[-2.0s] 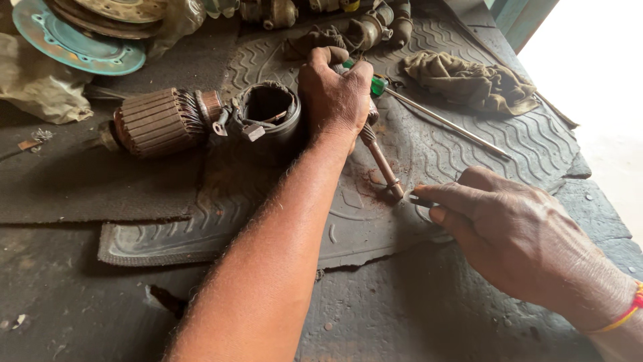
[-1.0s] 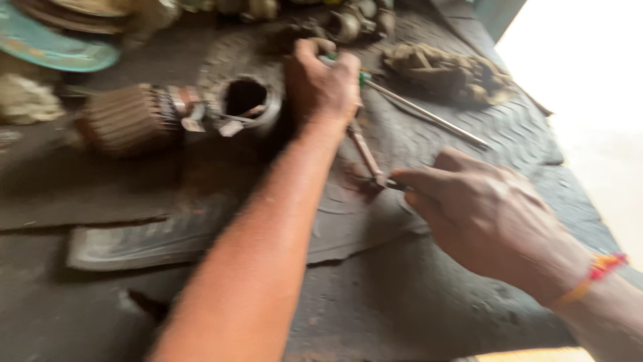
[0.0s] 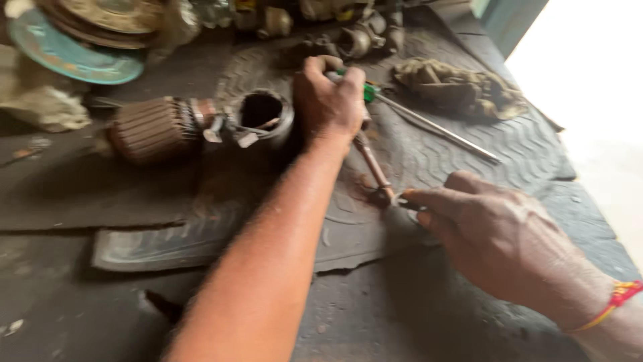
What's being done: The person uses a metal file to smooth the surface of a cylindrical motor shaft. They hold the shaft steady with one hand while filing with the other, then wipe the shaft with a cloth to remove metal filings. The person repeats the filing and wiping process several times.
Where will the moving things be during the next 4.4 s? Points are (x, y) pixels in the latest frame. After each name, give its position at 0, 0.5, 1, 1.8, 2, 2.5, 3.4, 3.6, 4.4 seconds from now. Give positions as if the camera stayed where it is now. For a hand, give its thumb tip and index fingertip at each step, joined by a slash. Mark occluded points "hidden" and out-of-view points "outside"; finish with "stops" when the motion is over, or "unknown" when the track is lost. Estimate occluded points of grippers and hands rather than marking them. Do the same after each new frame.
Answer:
motor armature with long splined shaft: (360, 137) (359, 134) (359, 133) (361, 136) (363, 136) (372, 133) stops
small flat metal filing tool: (412, 205) (413, 206) (412, 202) (411, 206) (408, 209) (435, 200) (422, 197) stops
left hand: (355, 70)/(340, 69) (346, 67)/(337, 63) (351, 67)/(338, 59) (354, 69)/(340, 65) (351, 66)/(343, 66) (374, 78)/(355, 60) stops
right hand: (420, 209)/(403, 189) (424, 210)/(409, 192) (425, 208)/(406, 190) (423, 217)/(404, 194) (426, 223)/(411, 203) (439, 206)/(427, 194) (433, 207)/(419, 189) (433, 205)/(419, 188) (423, 204)/(409, 185)

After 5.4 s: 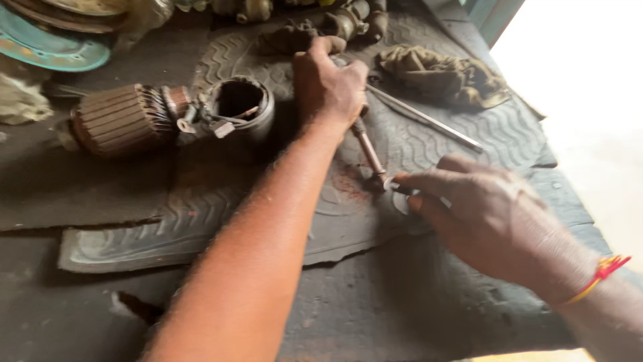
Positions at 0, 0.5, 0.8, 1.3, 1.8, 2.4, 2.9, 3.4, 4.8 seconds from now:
small flat metal filing tool: (407, 190) (402, 187) (400, 183) (401, 188) (400, 194) (429, 188) (413, 192) stops
left hand: (356, 62)/(339, 46) (354, 61)/(339, 50) (354, 61)/(340, 50) (357, 61)/(337, 47) (354, 62)/(336, 52) (346, 53)/(331, 46) (344, 60)/(329, 51) (340, 59)/(327, 53) (347, 69)/(326, 56)

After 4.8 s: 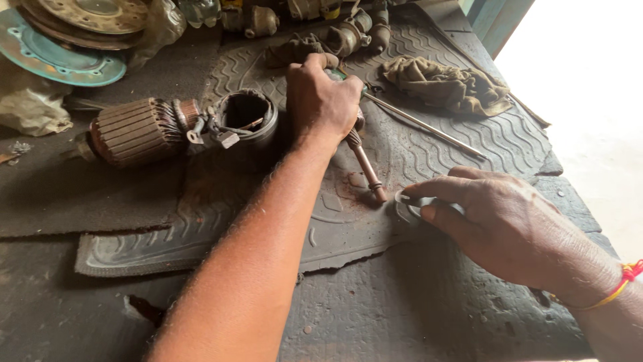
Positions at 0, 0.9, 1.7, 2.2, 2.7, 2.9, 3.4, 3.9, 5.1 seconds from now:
motor armature with long splined shaft: (353, 136) (353, 135) (357, 135) (357, 137) (357, 136) (356, 136) (362, 136) stops
small flat metal filing tool: (420, 201) (411, 204) (408, 197) (410, 200) (405, 206) (406, 203) (405, 198) (407, 200) (409, 203)
left hand: (351, 80)/(331, 67) (348, 74)/(333, 68) (352, 73)/(332, 64) (352, 73)/(332, 65) (352, 77)/(335, 68) (351, 68)/(331, 49) (354, 62)/(348, 56) (358, 73)/(339, 52) (355, 79)/(334, 59)
right hand: (431, 208)/(411, 193) (424, 211)/(406, 195) (416, 208)/(406, 191) (416, 209)/(400, 191) (409, 207)/(394, 186) (415, 209)/(401, 192) (419, 209)/(405, 192) (417, 209)/(402, 190) (413, 206)/(401, 188)

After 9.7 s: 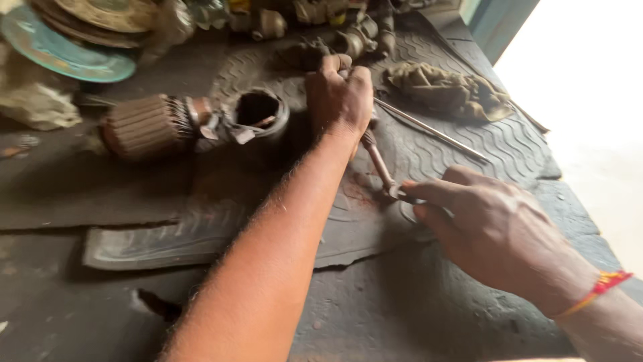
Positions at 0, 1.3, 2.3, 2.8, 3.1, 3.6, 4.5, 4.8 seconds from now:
small flat metal filing tool: (413, 198) (412, 198) (416, 197) (414, 199) (407, 198) (409, 199) (422, 202) (435, 203)
left hand: (360, 80)/(341, 62) (362, 76)/(340, 66) (365, 76)/(353, 63) (367, 78)/(353, 64) (367, 75)/(353, 62) (373, 78)/(364, 63) (351, 75)/(336, 55) (363, 75)/(338, 59)
right hand: (418, 206)/(405, 189) (426, 204)/(414, 192) (426, 206)/(415, 192) (424, 210)/(413, 193) (421, 212)/(408, 189) (422, 212)/(409, 194) (427, 210)/(421, 197) (438, 208)/(431, 199)

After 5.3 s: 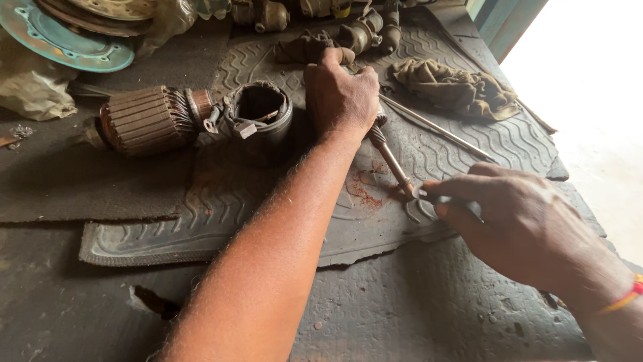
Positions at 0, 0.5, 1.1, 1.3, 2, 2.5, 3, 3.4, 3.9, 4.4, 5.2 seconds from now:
left hand: (367, 72)/(346, 59) (366, 70)/(349, 61) (366, 72)/(353, 65) (373, 64)/(353, 52) (380, 77)/(354, 63) (371, 70)/(365, 61) (365, 75)/(348, 67) (363, 76)/(348, 68) (331, 49)/(336, 50) (340, 59)/(339, 66) (357, 62)/(331, 63)

